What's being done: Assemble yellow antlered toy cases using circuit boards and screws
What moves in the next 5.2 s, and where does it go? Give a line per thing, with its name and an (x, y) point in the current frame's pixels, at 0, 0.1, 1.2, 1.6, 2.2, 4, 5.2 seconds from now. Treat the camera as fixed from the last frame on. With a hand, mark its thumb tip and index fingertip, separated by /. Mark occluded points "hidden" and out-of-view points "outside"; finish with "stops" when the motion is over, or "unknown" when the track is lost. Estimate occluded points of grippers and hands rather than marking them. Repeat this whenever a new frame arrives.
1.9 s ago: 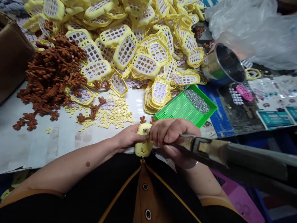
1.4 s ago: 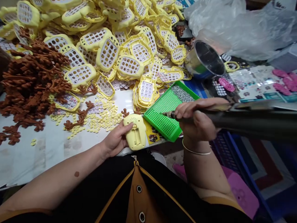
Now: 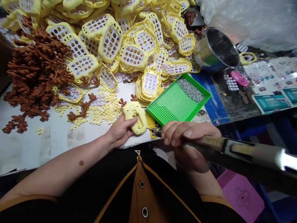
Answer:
yellow toy case with antlers: (135, 118) (135, 118) (135, 117) (135, 118) (135, 118) (96, 158) outside
electric screwdriver: (232, 153) (228, 154) (237, 93) (236, 97) (219, 164) outside hidden
left hand: (140, 118)/(136, 106) (140, 118)/(136, 106) (140, 118)/(136, 109) (140, 118)/(136, 108) (139, 118)/(135, 106) (90, 177)/(105, 148) outside
right hand: (180, 150)/(188, 138) (172, 147)/(182, 141) (183, 95)/(187, 91) (182, 98)/(186, 93) (179, 162)/(180, 151) (115, 181)/(116, 151) (75, 165)/(84, 155)

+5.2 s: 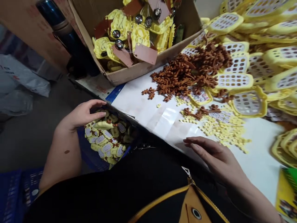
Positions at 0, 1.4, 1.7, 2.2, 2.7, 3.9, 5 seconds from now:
yellow case back shell: hidden outside outside outside outside (232, 132) (236, 139)
green and brown circuit board: hidden hidden (228, 50) outside (241, 103) (237, 153) hidden
small round black speaker: hidden hidden hidden (273, 147) (238, 121) (249, 126) (250, 129)
left hand: (109, 114)/(109, 105) outside outside unknown
right hand: (190, 144)/(185, 141) (192, 133)/(183, 133) (252, 84)/(241, 72) (278, 108)/(237, 108) (239, 129)/(222, 114) (247, 134)/(250, 117) (257, 137)/(255, 130)

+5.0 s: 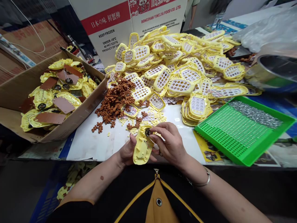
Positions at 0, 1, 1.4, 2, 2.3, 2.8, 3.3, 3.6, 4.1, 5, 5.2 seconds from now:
yellow case back shell: (143, 144) (144, 141) (140, 140) (140, 148) (140, 150) (144, 148) (145, 148) (147, 150) (146, 150) (141, 144) (140, 144)
green and brown circuit board: hidden hidden (157, 141) (160, 157) (153, 130) (158, 127) (161, 135) (157, 130) (155, 130) (145, 142) (143, 144)
small round black speaker: (148, 132) (146, 128) (140, 128) (143, 137) (142, 139) (145, 138) (146, 137) (148, 140) (146, 139) (139, 133) (138, 133)
left hand: (131, 135)/(156, 139) (145, 128)/(150, 131) (145, 128)/(145, 126) (148, 137)/(147, 134) (141, 131)/(146, 134) (150, 141)/(147, 134) (149, 141)/(148, 135) (152, 144)/(151, 138) (149, 142)/(150, 137) (143, 138)/(145, 133) (143, 137)/(144, 133)
right hand: (154, 134)/(149, 131) (151, 133)/(146, 129) (151, 143)/(150, 121) (177, 168)/(157, 152) (153, 135)/(151, 135) (154, 126)/(160, 116) (160, 137)/(164, 133) (153, 130)/(156, 129) (151, 127)/(150, 121) (152, 146)/(144, 141) (149, 152)/(140, 149)

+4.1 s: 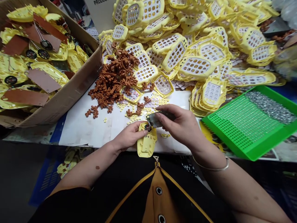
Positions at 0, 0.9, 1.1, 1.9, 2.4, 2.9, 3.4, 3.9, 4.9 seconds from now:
yellow case back shell: (147, 140) (142, 134) (141, 133) (141, 133) (142, 133) (142, 132) (143, 132) (143, 139) (144, 130)
green and brown circuit board: (160, 119) (148, 132) (144, 134) (145, 133) (145, 134) (144, 132) (145, 132) (145, 140) (146, 129)
small round black speaker: (148, 128) (140, 121) (139, 121) (139, 120) (140, 120) (140, 120) (142, 119) hidden hidden
left hand: (151, 132)/(152, 126) (145, 127)/(147, 122) (144, 127)/(146, 122) (145, 125)/(146, 120) (145, 126)/(145, 120) (145, 126)/(145, 118) (141, 127)/(144, 121) (148, 134)/(150, 128) (151, 129)/(147, 119)
right hand: (156, 116)/(154, 109) (156, 137)/(147, 132) (151, 143)/(141, 139) (151, 142)/(144, 138) (150, 143)/(144, 138) (149, 140)/(144, 136) (146, 144)/(144, 134) (148, 128)/(141, 125) (147, 138)/(142, 117)

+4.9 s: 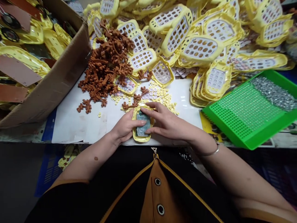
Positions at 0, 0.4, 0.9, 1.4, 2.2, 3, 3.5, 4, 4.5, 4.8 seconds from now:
yellow case back shell: (142, 125) (142, 123) (143, 124) (189, 139) (202, 125) (201, 125) stops
green and brown circuit board: (143, 124) (143, 122) (143, 123) (188, 140) (202, 126) stops
left hand: (149, 123)/(145, 113) (150, 124)/(146, 111) (150, 125)/(145, 112) (198, 143)/(194, 128) (216, 127)/(204, 115) (214, 128)/(204, 114) (215, 128)/(206, 115) (212, 128)/(206, 115) (213, 128)/(208, 116) (212, 129)/(210, 117)

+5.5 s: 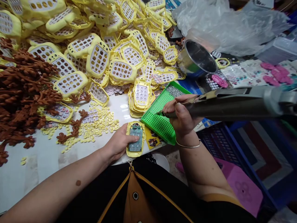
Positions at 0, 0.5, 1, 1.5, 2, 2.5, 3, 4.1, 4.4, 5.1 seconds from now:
electric screwdriver: (230, 105) (228, 121) (216, 167) (212, 169) (222, 175) (208, 199) stops
yellow case back shell: (135, 139) (131, 133) (132, 133) (132, 134) (132, 137) (80, 171) (49, 176) (69, 178) (74, 177) (78, 177)
green and brown circuit board: (135, 140) (132, 134) (132, 134) (133, 134) (132, 138) (80, 173) (49, 178) (69, 180) (74, 179) (77, 179)
brown plastic antler: hidden hidden hidden hidden hidden (66, 131) (84, 119) (77, 146) (75, 148) (71, 154)
left hand: (142, 139)/(137, 129) (139, 132)/(132, 122) (138, 133)/(133, 123) (139, 134)/(133, 123) (139, 138)/(135, 127) (83, 171)/(86, 152) (51, 177)/(60, 157) (73, 179)/(78, 158) (78, 179)/(84, 157) (82, 181)/(89, 160)
right hand: (177, 105)/(177, 100) (195, 118)/(196, 111) (179, 172)/(174, 155) (167, 170)/(165, 162) (220, 188)/(218, 157) unknown

